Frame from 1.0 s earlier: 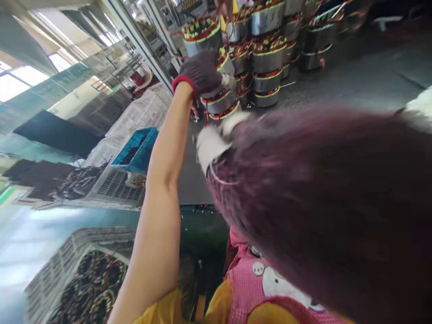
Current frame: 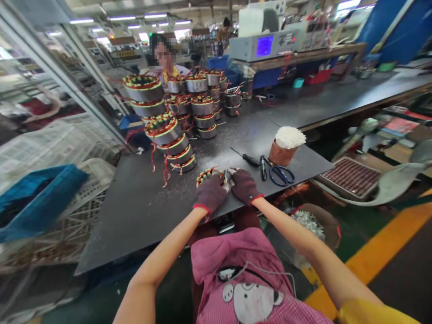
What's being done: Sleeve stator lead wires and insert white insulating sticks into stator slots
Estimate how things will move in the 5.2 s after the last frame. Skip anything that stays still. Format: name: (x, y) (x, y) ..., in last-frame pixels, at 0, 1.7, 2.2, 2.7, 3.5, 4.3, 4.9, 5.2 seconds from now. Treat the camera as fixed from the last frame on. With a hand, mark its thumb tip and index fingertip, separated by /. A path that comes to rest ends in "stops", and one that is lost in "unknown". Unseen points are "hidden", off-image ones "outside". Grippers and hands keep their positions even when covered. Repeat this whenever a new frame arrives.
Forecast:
thin white plastic strip: hidden hidden hidden hidden (300, 139) (245, 172) (231, 193) (227, 188)
left hand: (226, 185)/(222, 181) (224, 195)/(223, 177) (222, 192)/(222, 187) (219, 189)/(219, 186) (220, 186)/(218, 185) (227, 193)/(222, 180) (227, 192)/(223, 179) (226, 186)/(224, 181)
right hand: (233, 183)/(228, 171) (216, 192)/(223, 191) (282, 157)/(284, 154) (292, 154)/(293, 152) (297, 144)/(296, 145) (253, 197)/(250, 199) (241, 207)/(239, 210) (232, 191)/(231, 191)

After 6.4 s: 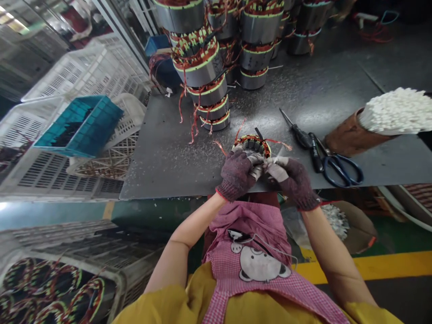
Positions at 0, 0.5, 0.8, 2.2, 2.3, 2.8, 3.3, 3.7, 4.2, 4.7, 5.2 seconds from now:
thin white plastic strip: (275, 157) (272, 148) (292, 147) (300, 136) (299, 136) (298, 136) (299, 136) (299, 135) (300, 136) (300, 144) (291, 142)
thin white plastic strip: hidden hidden hidden hidden (272, 176) (262, 161) (266, 171) (267, 173) (271, 162) (261, 140) (249, 146)
left hand: (262, 167)/(262, 161) (265, 172)/(262, 156) (249, 165)/(259, 167) (261, 175)/(257, 171) (260, 173)/(254, 170) (258, 173)/(259, 167) (263, 166)/(261, 167) (264, 170)/(263, 169) (268, 165)/(265, 167) (258, 157)/(258, 141) (243, 169)/(249, 165)
right hand: (269, 169)/(268, 171) (274, 168)/(267, 156) (269, 168)/(262, 167) unknown

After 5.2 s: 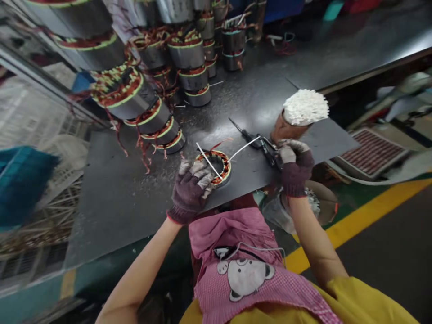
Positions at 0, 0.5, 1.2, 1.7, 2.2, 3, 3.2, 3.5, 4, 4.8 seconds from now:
blue-handled scissors: (276, 154) (276, 154) (276, 154) (276, 154) (276, 154) (276, 154) (276, 154) (276, 154) (291, 156) (268, 168)
thin white plastic strip: (244, 148) (231, 134) (217, 126) (216, 126) (216, 127) (216, 128) (217, 128) (219, 128) (221, 129) (216, 123)
thin white plastic strip: (209, 160) (208, 163) (209, 161) (207, 161) (208, 162) (205, 162) (205, 163) (207, 163) (207, 160) (218, 157)
thin white plastic strip: hidden hidden (164, 211) (167, 204) (181, 197) (205, 189) (180, 187) (214, 165) (183, 177) (188, 148)
left hand: (210, 184)/(214, 179) (220, 184)/(221, 175) (223, 180)/(222, 166) (221, 175)/(219, 168) (224, 175)/(224, 175) (219, 177)/(222, 174) (217, 176)/(219, 167) (221, 174)/(221, 169) (218, 180)/(218, 171) (228, 177)/(226, 168)

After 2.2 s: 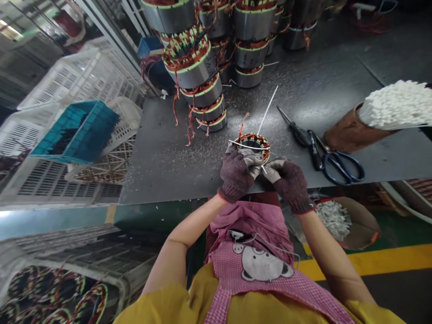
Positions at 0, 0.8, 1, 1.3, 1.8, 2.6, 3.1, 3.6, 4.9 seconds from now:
copper-wound motor stator: (252, 151) (250, 152) (250, 152) (251, 151) (253, 153) (257, 150) (253, 153) (252, 157) (267, 131)
blue-handled scissors: (337, 164) (337, 164) (337, 164) (337, 164) (344, 163) (312, 168) (311, 160) hidden (309, 160)
thin white plastic strip: (267, 110) (266, 111) (267, 112) (270, 112) (274, 113) (268, 106) (269, 112) (279, 121) hidden
thin white plastic strip: (247, 146) (244, 146) (244, 147) (245, 147) (248, 144) (258, 144) (293, 131) hidden hidden
thin white plastic strip: (263, 169) (315, 166) hidden (304, 144) (274, 149) (266, 121) (270, 79) stops
left hand: (260, 163)/(260, 163) (255, 164)/(258, 161) (252, 163)/(257, 154) (258, 162)/(259, 156) (254, 167)/(256, 157) (263, 166)/(263, 158) (256, 172)/(259, 164) (247, 173)/(250, 171) (206, 76)/(198, 55)
right hand: (265, 169)/(264, 173) (265, 169)/(261, 172) (258, 169)/(260, 182) (300, 150)/(291, 150) (346, 167)/(350, 170) (312, 174)/(323, 173) (309, 165)/(315, 160) unknown

